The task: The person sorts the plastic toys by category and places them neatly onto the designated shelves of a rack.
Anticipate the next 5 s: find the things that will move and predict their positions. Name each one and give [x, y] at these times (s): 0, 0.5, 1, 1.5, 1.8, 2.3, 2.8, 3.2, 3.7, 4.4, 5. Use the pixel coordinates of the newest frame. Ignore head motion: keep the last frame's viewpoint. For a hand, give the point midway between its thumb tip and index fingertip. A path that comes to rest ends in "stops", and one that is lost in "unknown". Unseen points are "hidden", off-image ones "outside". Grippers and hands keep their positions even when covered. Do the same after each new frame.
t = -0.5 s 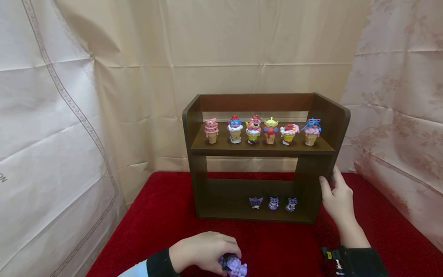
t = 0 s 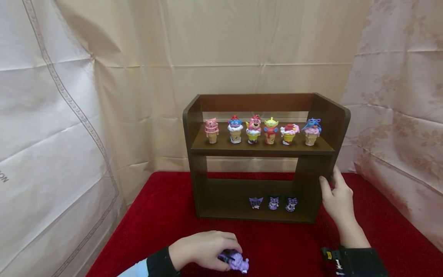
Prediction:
purple toy figurine: [235, 262] [236, 260] [236, 259] [233, 245] [232, 234] [228, 219] [225, 201] [226, 193] [227, 192] [231, 198] [234, 199]
left hand: [237, 261] [238, 260] [237, 259] [235, 245] [234, 236] [231, 221] [229, 203] [229, 194] [230, 193] [233, 199] [236, 201]

